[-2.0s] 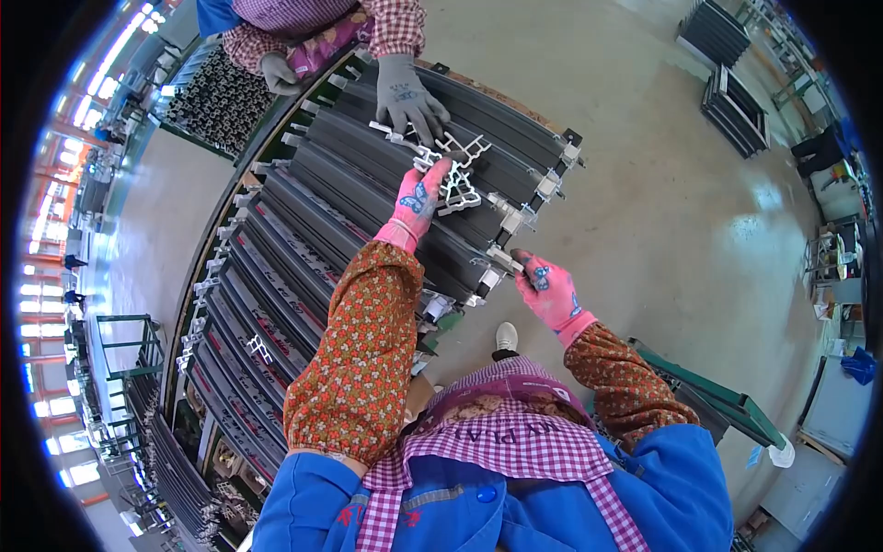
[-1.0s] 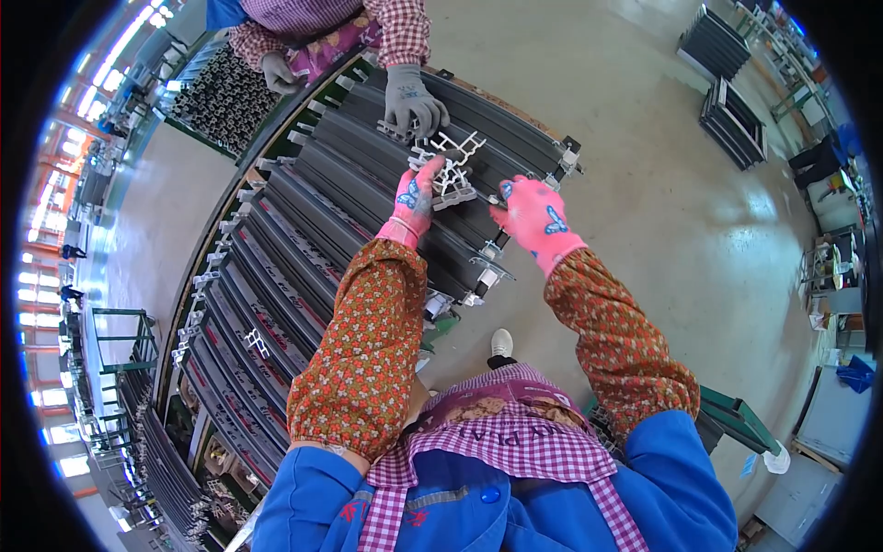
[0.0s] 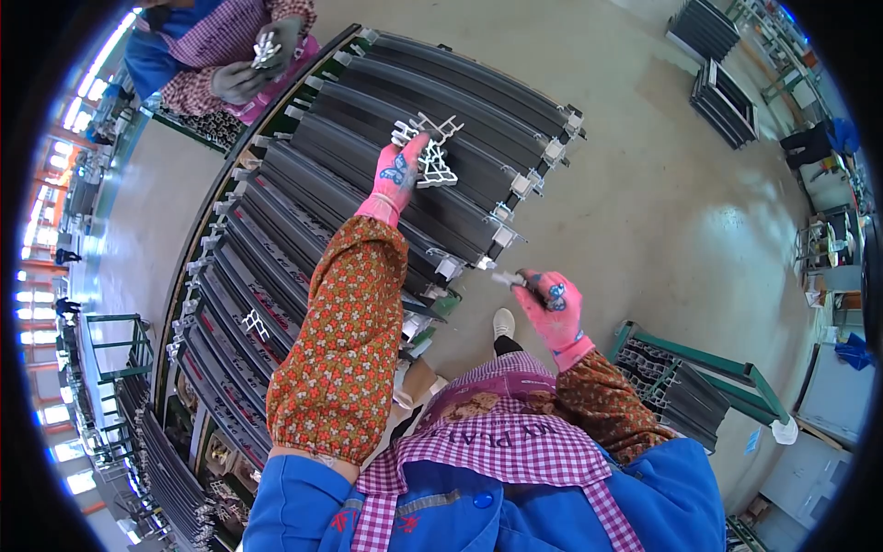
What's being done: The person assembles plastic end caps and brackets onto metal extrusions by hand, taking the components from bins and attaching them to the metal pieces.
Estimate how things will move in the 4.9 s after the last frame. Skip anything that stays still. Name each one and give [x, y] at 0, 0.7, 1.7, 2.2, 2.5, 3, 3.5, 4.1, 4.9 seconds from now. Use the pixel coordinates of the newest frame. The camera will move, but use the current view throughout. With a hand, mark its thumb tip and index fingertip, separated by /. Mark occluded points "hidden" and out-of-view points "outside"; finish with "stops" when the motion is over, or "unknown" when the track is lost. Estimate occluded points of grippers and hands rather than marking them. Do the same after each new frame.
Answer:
bunch of silver corner brackets: [429, 149] [438, 149] [387, 217] [380, 219] [380, 268] [352, 359] [374, 339] [385, 268] [339, 352]
silver corner bracket: [506, 277] [495, 265] [450, 266] [450, 266] hidden hidden hidden hidden hidden
silver corner bracket: hidden hidden [453, 297] [432, 295] hidden hidden hidden hidden hidden
silver corner bracket: hidden hidden hidden hidden hidden [394, 367] [429, 356] [419, 342] hidden
left hand: [426, 134]/[432, 138] [432, 133]/[439, 137] [387, 196]/[406, 197] [380, 198]/[400, 203] [357, 248]/[393, 231] [373, 371]/[387, 354] [399, 351]/[404, 351] [377, 282]/[386, 246] [328, 351]/[358, 320]
right hand: [517, 293]/[520, 279] [499, 281]/[500, 271] [471, 312]/[480, 317] [451, 314]/[448, 292] [417, 279]/[416, 278] [419, 365]/[402, 371] [462, 372]/[449, 357] [435, 359]/[444, 363] [381, 349]/[378, 328]

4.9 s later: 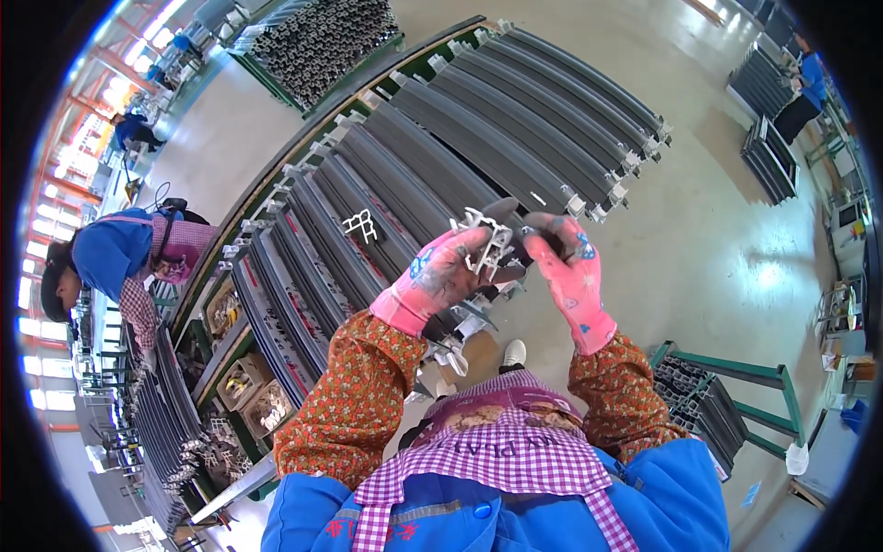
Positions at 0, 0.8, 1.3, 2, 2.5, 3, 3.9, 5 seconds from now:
bunch of silver corner brackets: [486, 241] [480, 290] [469, 224] [466, 227] [466, 230] [462, 229] hidden hidden
silver corner bracket: hidden hidden [505, 308] [494, 312] [494, 307] [486, 295] hidden hidden
silver corner bracket: hidden hidden hidden hidden hidden hidden [501, 292] [471, 359]
left hand: [483, 231]/[508, 217] [483, 307]/[527, 274] [474, 239]/[483, 224] [474, 240]/[483, 226] [474, 242]/[482, 227] [467, 241]/[477, 225] [488, 312]/[510, 268] [457, 336]/[462, 327]
right hand: [533, 241]/[532, 223] [501, 303]/[503, 288] [518, 323]/[524, 325] [499, 340]/[510, 340] [517, 309]/[510, 316] [513, 313]/[518, 291] [510, 309]/[505, 308] [499, 386]/[487, 363]

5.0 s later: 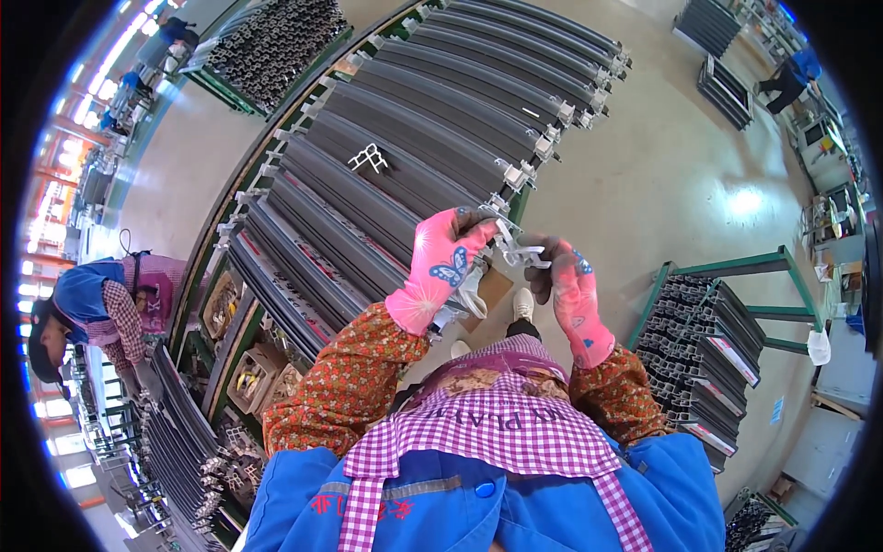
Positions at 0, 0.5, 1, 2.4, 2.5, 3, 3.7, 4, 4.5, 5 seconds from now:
silver corner bracket: [513, 246] [515, 251] [493, 260] [503, 220] [495, 210] hidden hidden hidden hidden hidden
left hand: [494, 225]/[494, 221] [492, 226]/[496, 234] [457, 196]/[454, 165] [477, 177]/[474, 156] [482, 170]/[478, 146] [263, 193]/[267, 174] [311, 342]/[304, 333] [377, 291]/[367, 279] [394, 310]/[392, 294] [344, 302]/[342, 308]
right hand: [552, 256]/[530, 245] [543, 249]/[534, 258] [508, 277]/[517, 275] [504, 229]/[507, 223] [508, 225]/[511, 219] [547, 241]/[541, 239] [496, 375]/[497, 369] [521, 423]/[525, 415] [518, 448]/[520, 444] [484, 447]/[484, 443]

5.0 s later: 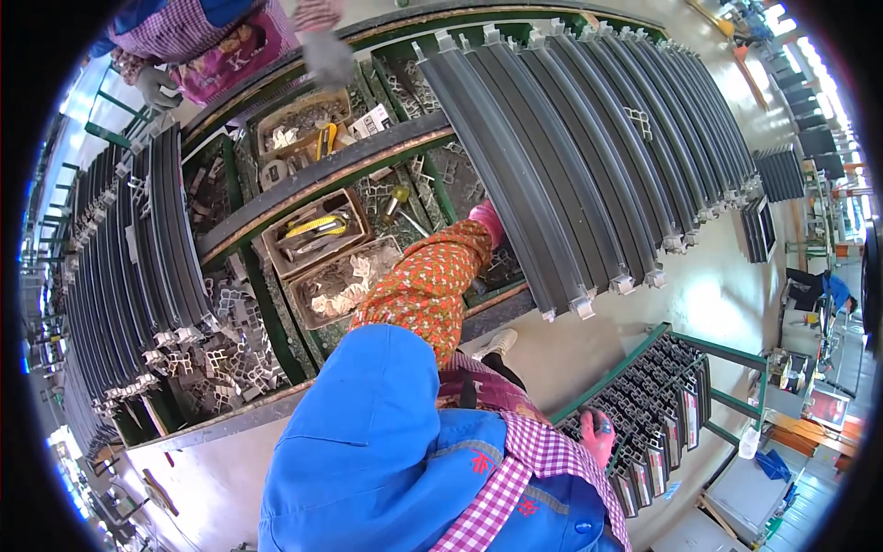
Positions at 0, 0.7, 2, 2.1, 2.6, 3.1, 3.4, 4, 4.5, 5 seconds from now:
small bunch of silver corner brackets: hidden [493, 217] [581, 370] [597, 371] [619, 320] [660, 253] hidden hidden hidden hidden
bunch of silver corner brackets: hidden hidden hidden hidden [535, 226] [636, 247] [650, 255] [657, 257] [647, 220] [662, 198]
silver corner bracket: hidden hidden hidden hidden hidden hidden hidden hidden [679, 285] [657, 280]
left hand: [456, 211]/[449, 215] [485, 233]/[492, 202] [502, 211]/[506, 207] [504, 201]/[506, 198] [502, 216]/[543, 196] [643, 268]/[646, 222] [647, 258]/[650, 230] [647, 248]/[650, 257] [654, 213]/[655, 216] [669, 195]/[671, 186]
right hand: [588, 415]/[585, 412] [570, 360]/[573, 347] [604, 382]/[596, 374] [613, 380]/[607, 370] [639, 333]/[633, 319] [668, 263]/[664, 245] [690, 260]/[679, 255] [680, 269]/[689, 252] [678, 296]/[680, 289] [656, 293]/[663, 290]

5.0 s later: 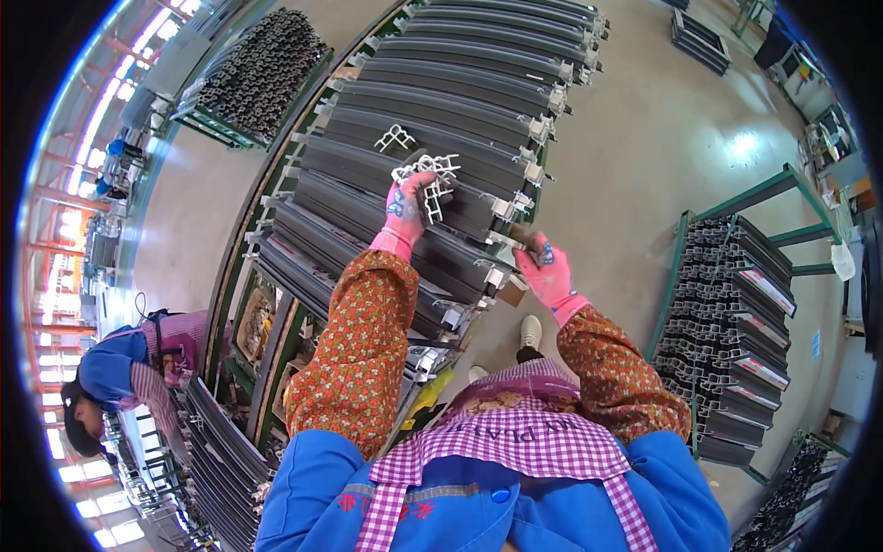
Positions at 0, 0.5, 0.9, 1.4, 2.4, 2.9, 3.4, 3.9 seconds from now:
bunch of silver corner brackets: [429, 179] [429, 182] [430, 181] [431, 180] [427, 177] [424, 179] [418, 181] [415, 235]
silver corner bracket: [508, 241] [496, 246] [497, 241] [495, 238] [491, 232] [488, 232] [477, 235] hidden
left hand: [426, 173]/[429, 156] [426, 176]/[431, 160] [432, 175]/[428, 155] [431, 173]/[430, 153] [426, 173]/[427, 159] [430, 171]/[429, 155] [423, 170]/[431, 163] [412, 212]/[430, 211]
right hand: [519, 254]/[523, 242] [517, 261]/[510, 245] [519, 261]/[518, 249] [510, 252]/[508, 238] [497, 242]/[504, 241] [501, 238]/[508, 241] [498, 234]/[489, 215] [450, 221]/[434, 200]

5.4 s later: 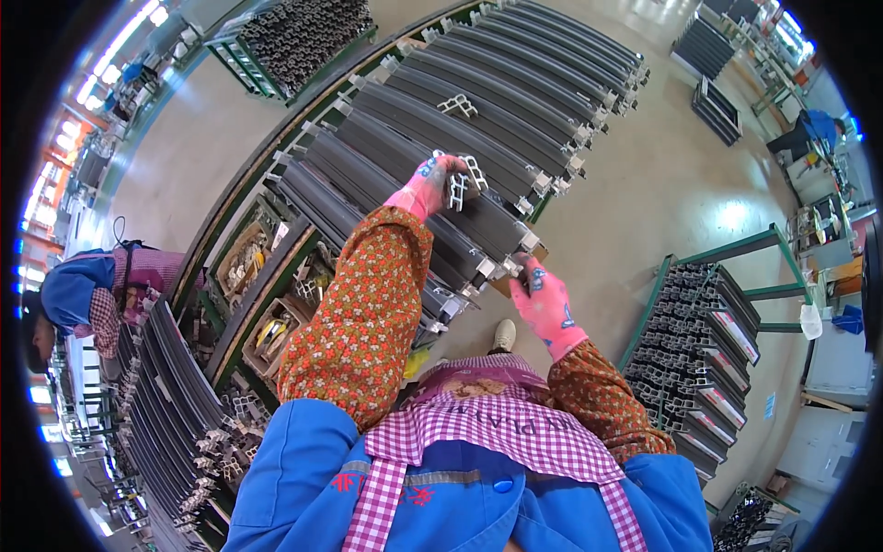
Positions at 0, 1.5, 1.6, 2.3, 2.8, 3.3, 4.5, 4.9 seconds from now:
bunch of silver corner brackets: [462, 178] [436, 216] [430, 217] [439, 248] [391, 257] [399, 258] hidden hidden
left hand: [472, 167]/[481, 166] [442, 204]/[449, 194] [440, 203]/[446, 192] [429, 231]/[444, 202] [395, 267]/[396, 234] [402, 268]/[406, 237] [458, 275]/[457, 266] [373, 286]/[370, 273]
right hand: [522, 277]/[525, 259] [499, 302]/[506, 295] [500, 306]/[506, 299] [461, 278]/[456, 275] [479, 341]/[486, 335] [453, 332]/[463, 328] [462, 340]/[468, 330] [468, 340]/[472, 320]

